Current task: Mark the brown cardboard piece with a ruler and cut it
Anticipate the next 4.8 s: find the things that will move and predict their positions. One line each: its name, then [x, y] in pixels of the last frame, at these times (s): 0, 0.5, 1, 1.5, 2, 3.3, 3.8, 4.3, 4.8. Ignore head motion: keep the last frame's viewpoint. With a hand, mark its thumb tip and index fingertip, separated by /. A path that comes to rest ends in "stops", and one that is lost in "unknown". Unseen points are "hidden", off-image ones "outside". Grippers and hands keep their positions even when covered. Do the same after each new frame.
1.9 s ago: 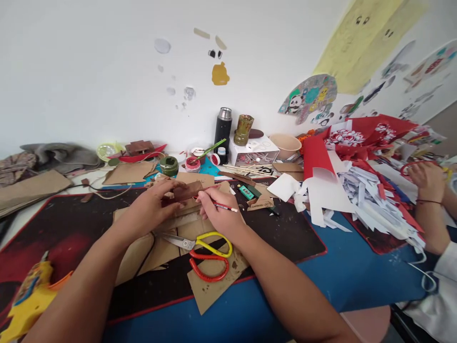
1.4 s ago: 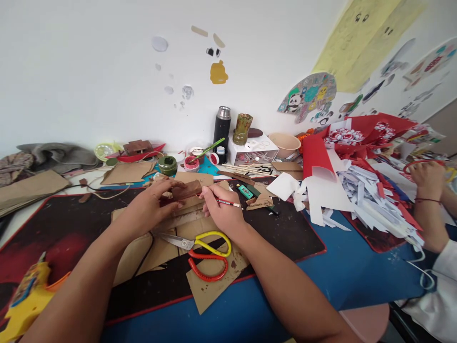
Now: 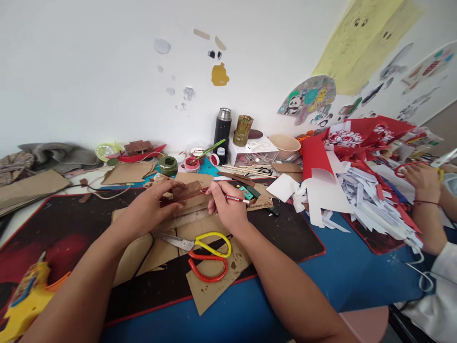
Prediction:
red pencil: [227, 197] [224, 200] [223, 201] [227, 196] [223, 200] [225, 200] [224, 201] [224, 201] [218, 205]
right hand: [209, 181]/[206, 195] [204, 187]/[200, 200] [201, 188]/[200, 200] [210, 182]/[207, 195] [202, 188]/[200, 200] [205, 186]/[202, 199] [204, 187]/[202, 200] [204, 186]/[201, 200] [198, 193]/[196, 204]

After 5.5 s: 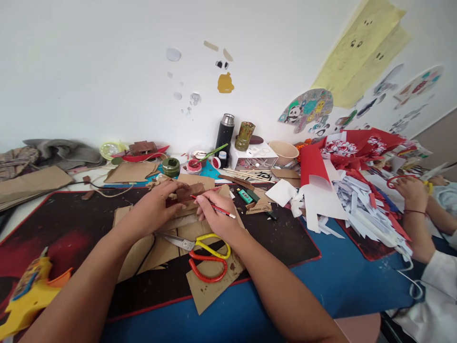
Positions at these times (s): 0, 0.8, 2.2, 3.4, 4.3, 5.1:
right hand: [197, 197]/[196, 207] [196, 197]/[194, 205] [197, 196]/[196, 206] [204, 189]/[201, 198] [206, 189]/[203, 201] [195, 201]/[193, 208]

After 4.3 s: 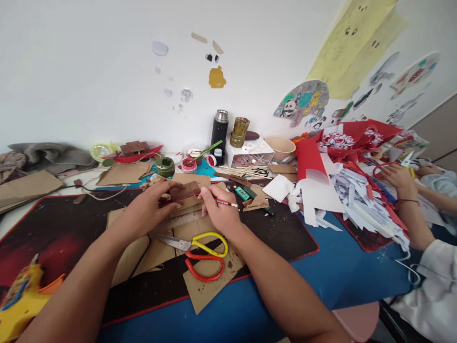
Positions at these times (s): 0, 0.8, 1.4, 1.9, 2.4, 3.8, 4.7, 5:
red pencil: [218, 201] [210, 209] [208, 210] [214, 204] [225, 197] [217, 196] stops
right hand: [200, 188]/[197, 200] [188, 200]/[188, 207] [187, 203]/[186, 208] [195, 194]/[193, 203] [207, 182]/[204, 188] [204, 189]/[202, 184] stops

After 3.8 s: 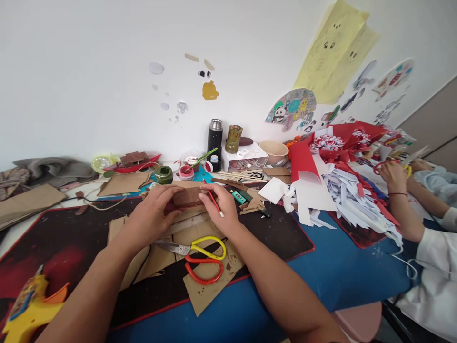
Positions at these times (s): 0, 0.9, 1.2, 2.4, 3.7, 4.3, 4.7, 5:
red pencil: [214, 201] [216, 200] [216, 200] [210, 203] [209, 202] [213, 200] [214, 197] [227, 193]
brown and red cardboard boat model: [187, 198] [187, 201] [186, 200] [182, 205] [169, 211] [168, 219] [174, 210] [188, 193]
left hand: [179, 209]/[183, 193] [179, 211]/[185, 195] [174, 210]/[184, 191] [162, 205]/[164, 196] [172, 188]/[172, 191] [175, 194]/[180, 203] [164, 182]/[179, 189] [172, 202]/[178, 178]
right hand: [201, 194]/[199, 190] [205, 190]/[203, 192] [202, 192]/[201, 190] [194, 198]/[193, 199] [192, 197]/[191, 197] [194, 196]/[189, 196] [199, 190]/[195, 192] [209, 182]/[206, 185]

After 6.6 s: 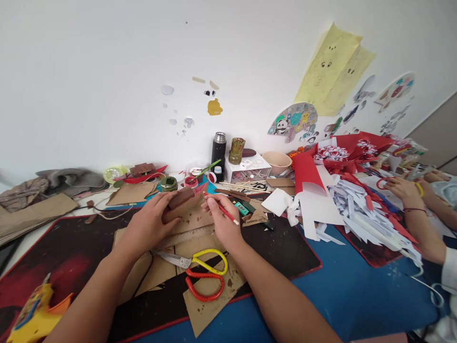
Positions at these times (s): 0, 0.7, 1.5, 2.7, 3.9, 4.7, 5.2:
red pencil: [223, 210] [220, 209] [220, 211] [218, 216] [211, 220] stops
left hand: [178, 215]/[178, 194] [182, 220]/[187, 198] [183, 221]/[186, 200] [182, 221]/[186, 197] [186, 219]/[190, 198] stops
right hand: [208, 197]/[205, 199] [207, 197]/[201, 195] [207, 198]/[201, 197] [202, 204]/[196, 213] [194, 209]/[190, 219] stops

